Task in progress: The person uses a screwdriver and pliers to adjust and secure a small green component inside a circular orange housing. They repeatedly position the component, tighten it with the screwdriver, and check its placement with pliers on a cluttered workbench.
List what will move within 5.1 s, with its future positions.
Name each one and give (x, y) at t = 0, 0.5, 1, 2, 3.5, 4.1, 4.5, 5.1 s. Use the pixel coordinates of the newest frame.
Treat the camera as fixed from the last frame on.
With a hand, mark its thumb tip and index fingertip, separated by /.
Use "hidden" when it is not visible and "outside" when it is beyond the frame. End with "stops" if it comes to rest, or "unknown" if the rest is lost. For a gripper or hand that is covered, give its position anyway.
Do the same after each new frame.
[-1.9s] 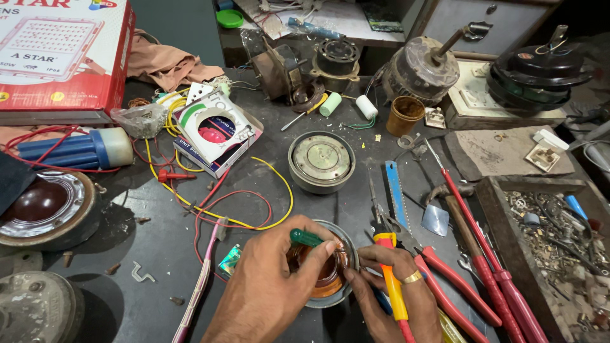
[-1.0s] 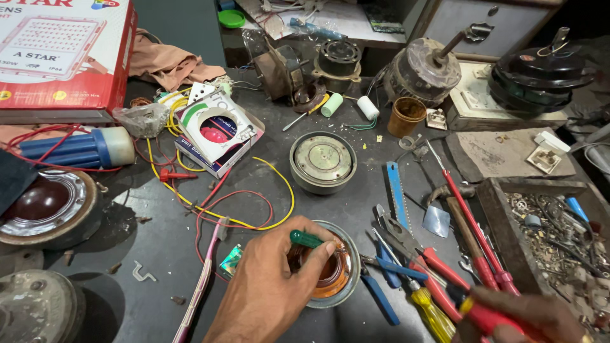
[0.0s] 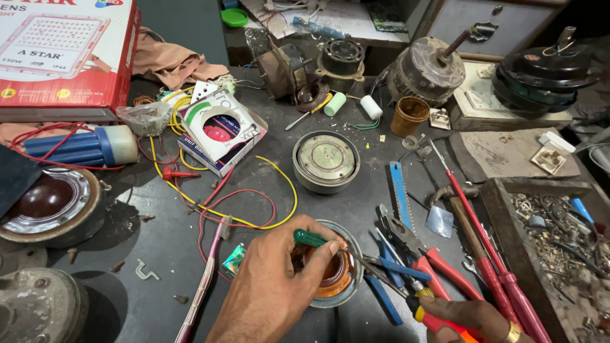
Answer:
red and yellow soldering iron: (431, 318) (427, 317) (433, 317) (429, 319) (419, 323) (416, 324) stops
right hand: (436, 299)/(425, 302) (427, 304)/(424, 311) (436, 304)/(433, 308) (431, 309)/(431, 304) (422, 309)/(425, 281) (413, 299)/(420, 289) (416, 301)/(420, 290) (423, 332)/(413, 313)

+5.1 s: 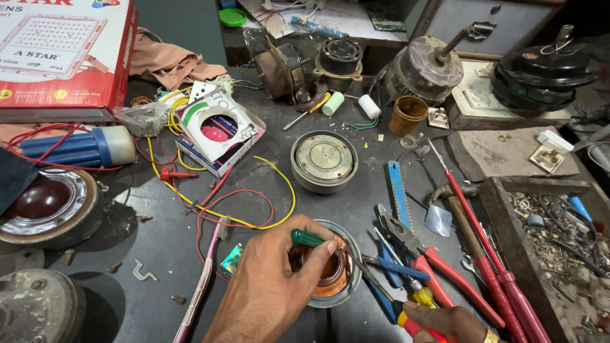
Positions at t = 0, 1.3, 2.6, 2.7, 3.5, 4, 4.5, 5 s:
green-handled screwdriver: (311, 239) (312, 239) (312, 239) (312, 238) (312, 234) (298, 216) (226, 207) (271, 243)
red and yellow soldering iron: (413, 325) (419, 326) (417, 325) (416, 322) (554, 245) outside (572, 231) (571, 224)
left hand: (333, 244)/(326, 241) (333, 244)/(328, 241) (333, 244)/(329, 241) (334, 244)/(327, 241) (335, 240)/(332, 238) (322, 221)/(317, 209) (245, 213)/(209, 176) (287, 236)/(279, 236)
right hand: (422, 332)/(412, 313) (426, 313)/(426, 300) (426, 320)/(418, 311) (433, 321)/(422, 308) (577, 258)/(559, 238) outside/(597, 240) (588, 223)/(559, 221) (370, 256)/(372, 245)

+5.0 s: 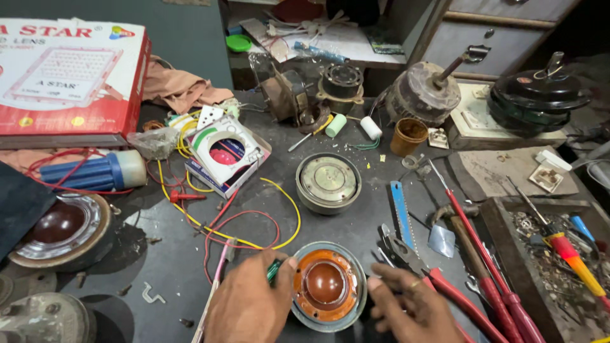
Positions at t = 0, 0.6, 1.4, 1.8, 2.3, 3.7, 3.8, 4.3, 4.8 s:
green-handled screwdriver: (274, 271) (278, 275) (279, 278) (278, 283) (274, 265) (302, 220) (301, 217) (295, 257) (309, 263)
round metal housing with orange diaphragm: (325, 285) (347, 281) (348, 281) (333, 295) (328, 296) (329, 294) (328, 295) (325, 306) (322, 298)
left hand: (289, 263)/(282, 263) (315, 268)/(305, 265) (317, 272)/(308, 266) (304, 278)/(287, 276) (293, 251)/(280, 258) (313, 232)/(310, 213) (310, 227)/(312, 214) (321, 264)/(301, 237) (325, 271)/(323, 256)
right hand: (371, 283)/(372, 270) (370, 281)/(379, 254) (369, 285)/(384, 259) (353, 293)/(365, 268) (345, 296)/(358, 275) (346, 290)/(357, 273) (346, 292)/(357, 273) (345, 312)/(358, 285) (327, 310)/(339, 278)

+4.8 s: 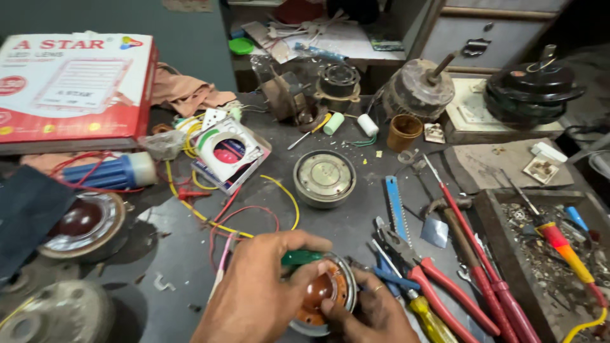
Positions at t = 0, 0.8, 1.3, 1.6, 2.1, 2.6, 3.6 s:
green-handled screwdriver: (305, 258) (307, 254) (317, 267) (314, 267) (308, 258) (310, 257) (314, 262)
round metal housing with orange diaphragm: (320, 293) (329, 300) stops
left hand: (322, 266)/(320, 250) (328, 272)/(317, 259) (328, 279)/(330, 269) (331, 277)/(320, 271) (333, 269)/(312, 265) (336, 263)/(314, 259) (336, 267)/(314, 253)
right hand: (327, 303)/(339, 270) (340, 314)/(351, 280) (336, 316)/(347, 280) (335, 318)/(347, 281) (336, 319)/(348, 280) (336, 319)/(351, 282) (378, 285)/(349, 279)

